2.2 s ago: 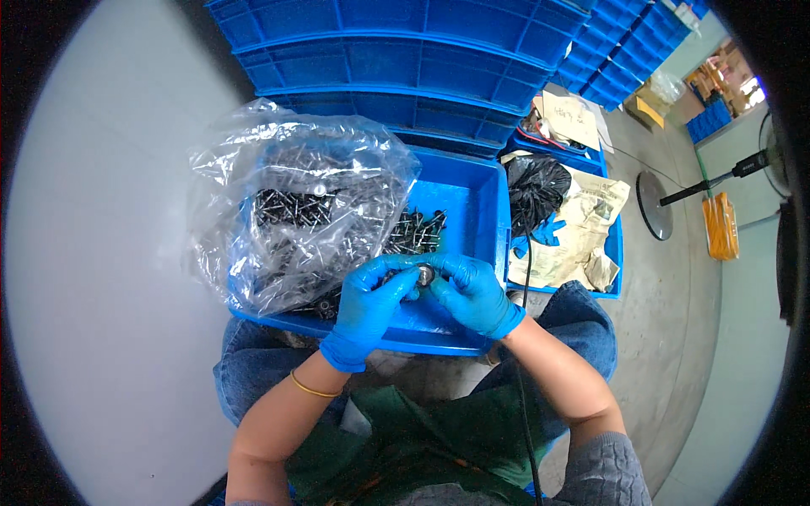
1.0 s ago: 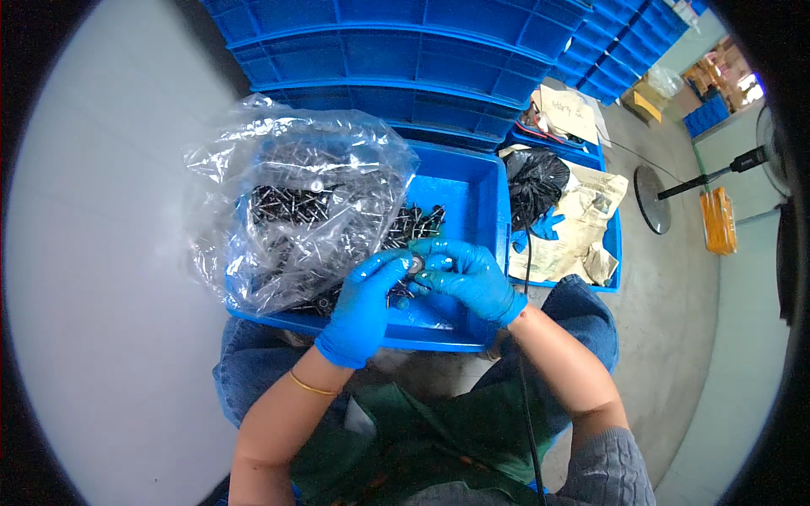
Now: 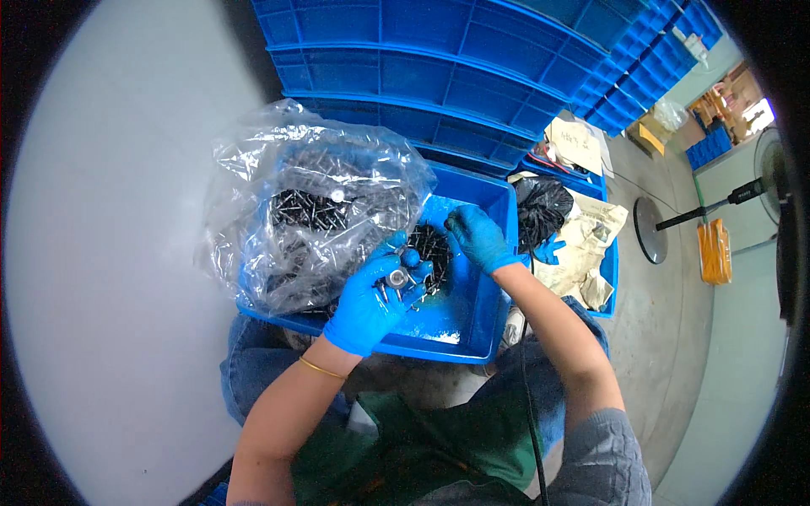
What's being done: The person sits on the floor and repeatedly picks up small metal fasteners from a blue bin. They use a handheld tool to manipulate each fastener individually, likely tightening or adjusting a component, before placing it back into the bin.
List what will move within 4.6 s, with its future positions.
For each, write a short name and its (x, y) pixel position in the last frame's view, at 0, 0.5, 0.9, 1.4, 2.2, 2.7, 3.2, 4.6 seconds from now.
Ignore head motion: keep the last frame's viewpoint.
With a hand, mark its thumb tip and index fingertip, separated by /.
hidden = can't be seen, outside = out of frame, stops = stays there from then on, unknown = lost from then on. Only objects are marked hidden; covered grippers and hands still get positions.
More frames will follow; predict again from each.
bunch of dark metal fasteners: (394, 286) (400, 286) (405, 286) (387, 276) (408, 280) (406, 278) (414, 284) (404, 283)
round-headed metal fastener: (452, 219) (447, 268) (472, 243) hidden hidden hidden hidden hidden
left hand: (390, 254)/(400, 236) (431, 276)/(436, 270) (413, 257)/(418, 260) (390, 242)/(394, 241) (440, 281)/(434, 259) (434, 279)/(435, 270) (445, 293)/(443, 266) (435, 279)/(437, 277)
right hand: (457, 224)/(455, 221) (457, 261)/(443, 268) (477, 229)/(465, 232) (451, 248)/(456, 249) (447, 261)/(447, 278) (440, 276)/(437, 293) (452, 266)/(459, 286) (445, 264)/(438, 283)

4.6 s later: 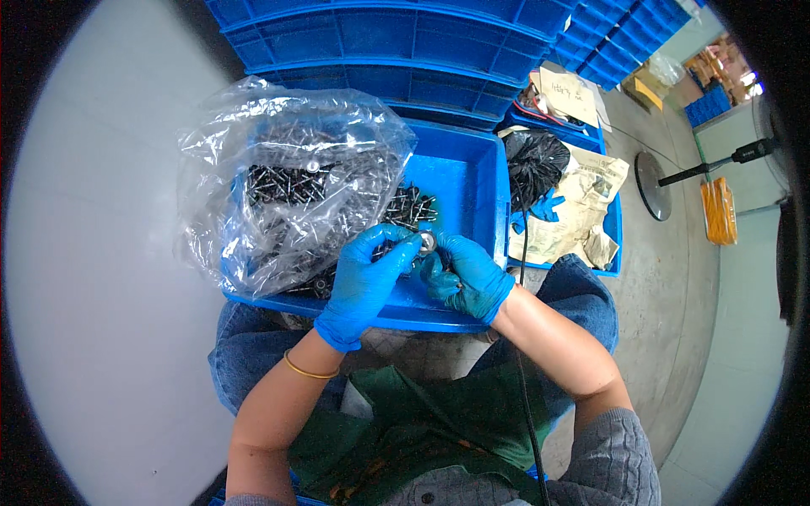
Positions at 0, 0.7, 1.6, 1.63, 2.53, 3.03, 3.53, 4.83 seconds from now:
bunch of dark metal fasteners: (382, 250) (370, 245) (373, 246) (373, 246) (374, 265) (376, 262) (396, 260) (404, 280)
round-headed metal fastener: (425, 243) (411, 230) (411, 235) (411, 235) hidden hidden hidden hidden
round-headed metal fastener: hidden hidden hidden hidden hidden (429, 202) (435, 238) (408, 256)
left hand: (415, 243)/(418, 241) (399, 235)/(401, 233) (401, 237)/(401, 237) (400, 237)/(400, 236) (373, 236)/(382, 234) (378, 231)/(385, 224) (425, 252)/(420, 222) (398, 243)/(419, 241)
right hand: (427, 226)/(420, 247) (436, 218)/(421, 244) (430, 230)/(415, 248) (427, 231)/(413, 248) (402, 179)/(408, 179) (441, 196)/(433, 211) (447, 227)/(437, 252) (421, 237)/(414, 252)

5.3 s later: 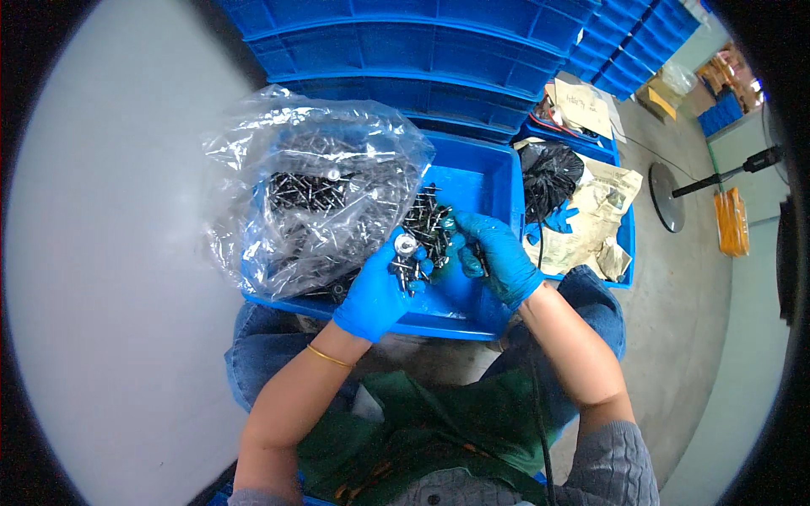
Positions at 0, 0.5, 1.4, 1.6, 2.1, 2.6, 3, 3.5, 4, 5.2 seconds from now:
round-headed metal fastener: hidden hidden hidden hidden hidden (439, 241) (435, 248) (435, 252) hidden (391, 240)
left hand: (394, 236)/(415, 236) (333, 201)/(345, 209) (347, 167)/(341, 138) (336, 180)/(338, 148) (395, 266)/(389, 243) (422, 246)/(428, 234) (420, 244)/(427, 236) (425, 255)/(431, 241) (408, 245)/(421, 234) (386, 233)/(394, 244)
right hand: (463, 216)/(449, 230) (494, 201)/(473, 209) (488, 178)/(477, 178) (449, 186)/(443, 182) (439, 182)/(440, 176) (448, 236)/(432, 249) (440, 243)/(428, 257) (439, 244)/(427, 254) (425, 248)/(425, 234) (454, 203)/(449, 200)

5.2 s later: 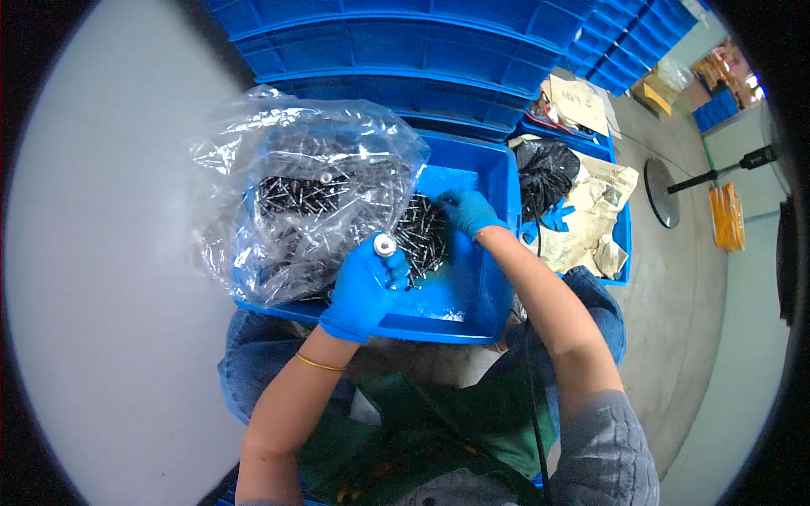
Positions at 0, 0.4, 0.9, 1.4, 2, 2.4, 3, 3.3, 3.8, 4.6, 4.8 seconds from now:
round-headed metal fastener: (385, 245) (376, 245) (397, 254) (400, 263) (400, 275) (401, 283) (404, 290) (402, 285) (391, 274) stops
round-headed metal fastener: hidden hidden (445, 244) (435, 263) (425, 250) (413, 264) (420, 271) (415, 262) (388, 249) (391, 254) (396, 253)
left hand: (379, 239)/(387, 250) (377, 237)/(377, 253) (394, 240)/(402, 257) (407, 260)/(410, 252) (407, 256)/(418, 251) (404, 259)/(414, 265) (422, 294)/(430, 267) (410, 262)/(424, 264) (384, 240)/(393, 253) (381, 240)/(393, 252) (388, 241)/(400, 253)
right hand: (447, 203)/(443, 200) (457, 210)/(452, 206) (450, 259)/(446, 243) (435, 272)/(429, 257) (437, 263)/(437, 242) (429, 266)/(419, 258) (432, 261)/(424, 264) (432, 271)/(418, 255) (452, 219)/(449, 210) (448, 256)/(438, 242) (449, 267)/(443, 253)

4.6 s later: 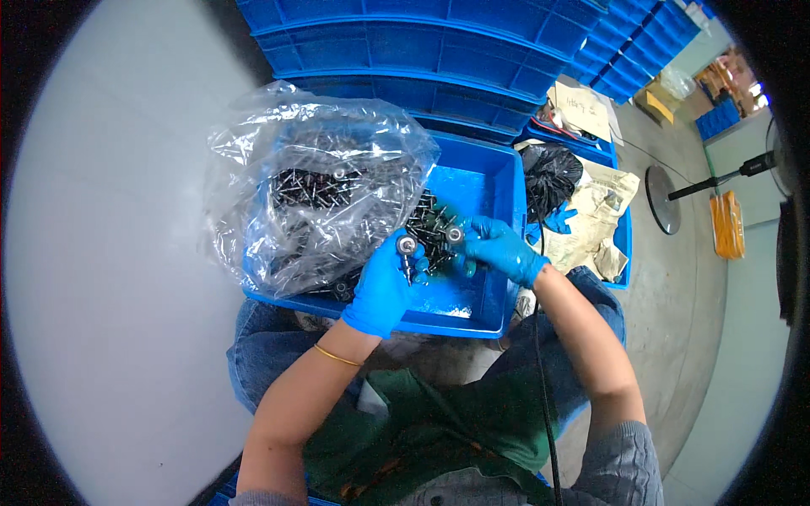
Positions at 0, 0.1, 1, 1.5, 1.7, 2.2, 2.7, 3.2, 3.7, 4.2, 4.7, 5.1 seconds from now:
round-headed metal fastener: (454, 234) (459, 245) (449, 253) (440, 248) (434, 256) hidden hidden hidden hidden hidden hidden hidden
round-headed metal fastener: hidden hidden hidden hidden hidden hidden hidden (454, 220) (459, 242) (465, 265) (468, 258) (470, 253)
left hand: (398, 232)/(408, 244) (404, 233)/(415, 245) (441, 253)/(441, 244) (423, 243)/(441, 242) (419, 247)/(440, 246) (413, 250)/(416, 224) (398, 256)/(401, 210) (399, 228)/(403, 212) (445, 262)/(445, 232) (449, 265)/(454, 247) (388, 225)/(396, 213) (389, 222)/(396, 209)
right hand: (461, 250)/(451, 236) (462, 259)/(457, 245) (451, 261)/(448, 243) (443, 258)/(439, 240) (449, 257)/(438, 247) (486, 195)/(466, 202) (445, 212)/(449, 209) (453, 206)/(454, 217) (465, 236)/(460, 249) (458, 229)/(443, 237) (442, 199)/(438, 192) (441, 208)/(442, 205)

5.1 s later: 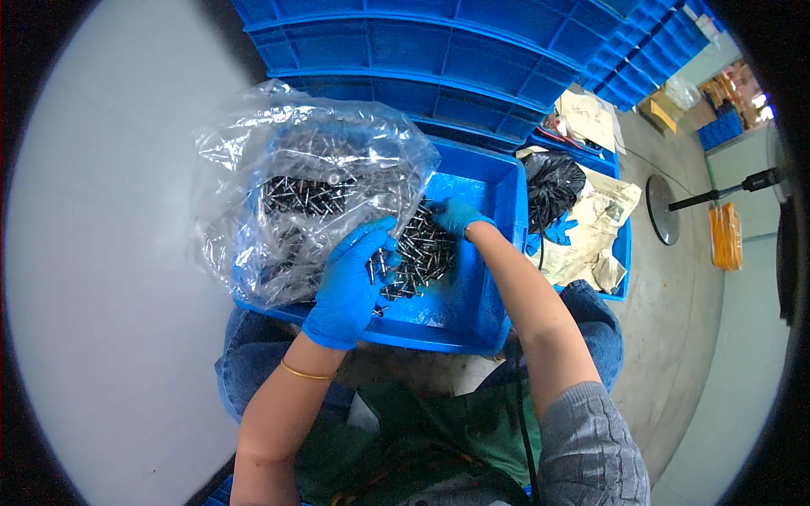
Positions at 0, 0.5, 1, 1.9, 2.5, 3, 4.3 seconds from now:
round-headed metal fastener: (467, 271) (470, 264) (468, 276) (467, 277) (470, 287) (484, 242) (472, 276)
round-headed metal fastener: hidden (440, 255) (447, 273) (435, 275) (433, 279) (409, 251) (396, 249)
left hand: (382, 237)/(390, 222) (423, 259)/(435, 250) (443, 287)/(447, 256) (437, 303)/(442, 266) (423, 266)/(439, 271) (395, 247)/(409, 252) (389, 242)/(401, 252)
right hand: (436, 216)/(438, 212) (457, 268)/(452, 253) (451, 282)/(448, 260) (443, 287)/(432, 268) (456, 251)/(438, 264) (473, 209)/(462, 218) (466, 242)/(452, 249)

